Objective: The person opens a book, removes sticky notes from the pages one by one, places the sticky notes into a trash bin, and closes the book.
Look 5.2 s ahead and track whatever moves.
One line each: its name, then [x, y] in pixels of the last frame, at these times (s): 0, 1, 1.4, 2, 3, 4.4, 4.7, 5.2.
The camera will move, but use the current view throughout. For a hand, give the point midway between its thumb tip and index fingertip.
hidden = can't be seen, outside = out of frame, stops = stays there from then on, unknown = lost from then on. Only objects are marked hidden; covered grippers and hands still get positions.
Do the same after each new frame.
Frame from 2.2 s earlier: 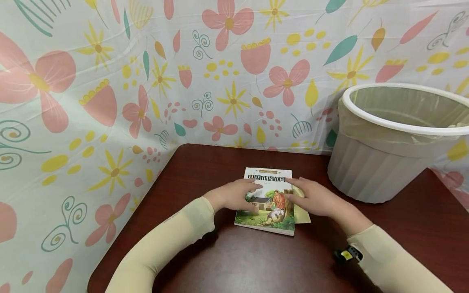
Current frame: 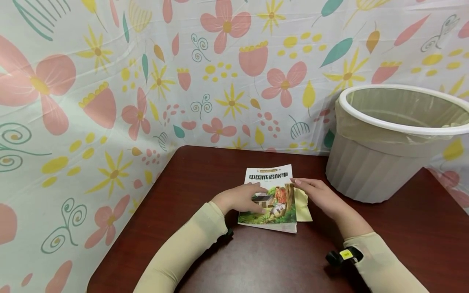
illustrated paperback book: [268, 199] [264, 198] [259, 198] [251, 195] stops
left hand: [275, 201] [271, 179] [260, 174] [235, 164] [218, 175] [231, 183] [235, 180] [250, 170]
right hand: [301, 181] [281, 164] [264, 163] [239, 177] [228, 203] [257, 201] [277, 196] [289, 188]

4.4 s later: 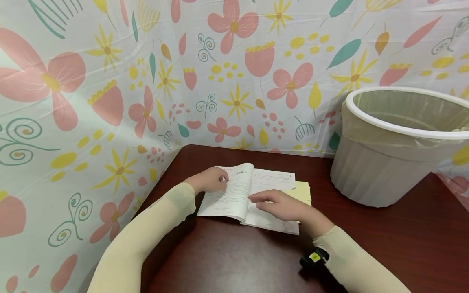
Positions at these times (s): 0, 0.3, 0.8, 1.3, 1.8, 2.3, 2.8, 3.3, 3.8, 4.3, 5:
left hand: [234, 183] [239, 180] [254, 170] [276, 163] [288, 167] [287, 178] [286, 187] stops
right hand: [260, 202] [281, 197] [293, 190] [298, 186] [300, 186] [302, 188] [303, 190] [305, 189] [304, 189] [303, 191] [301, 197]

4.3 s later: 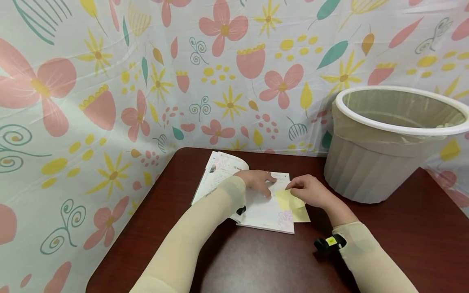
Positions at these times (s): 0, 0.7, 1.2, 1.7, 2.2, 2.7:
yellow sticky note: [289, 200] [289, 202] [288, 205] [289, 207] [291, 204] [315, 175]
right hand: [297, 190] [295, 195] [293, 199] [291, 197] [293, 189] [314, 162]

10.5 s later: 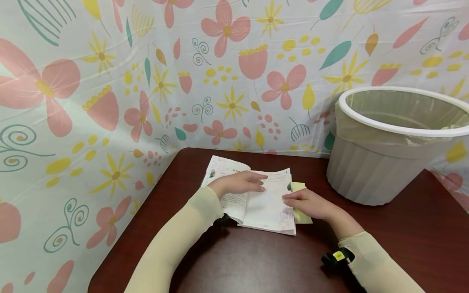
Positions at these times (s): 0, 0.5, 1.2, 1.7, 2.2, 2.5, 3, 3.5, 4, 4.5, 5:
illustrated paperback book: [248, 197] [248, 197] [248, 198] [252, 198] [258, 197] stops
left hand: [275, 183] [257, 196] [247, 197] [251, 196] [258, 196] [259, 196] unknown
right hand: [291, 201] [291, 200] [295, 198] [302, 195] [308, 187] [302, 174] [282, 166] [266, 173] [255, 188] [250, 201] [249, 213]

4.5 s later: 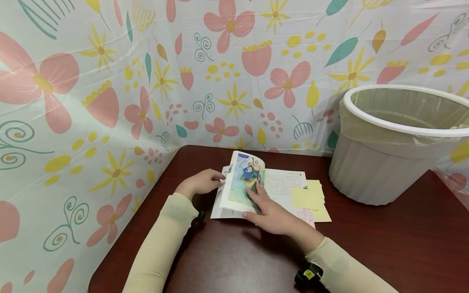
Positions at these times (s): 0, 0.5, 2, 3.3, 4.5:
left hand: [231, 181] [231, 180] [255, 181] [262, 185] [293, 163]
right hand: [252, 200] [251, 212] [252, 216] [301, 201] [313, 193]

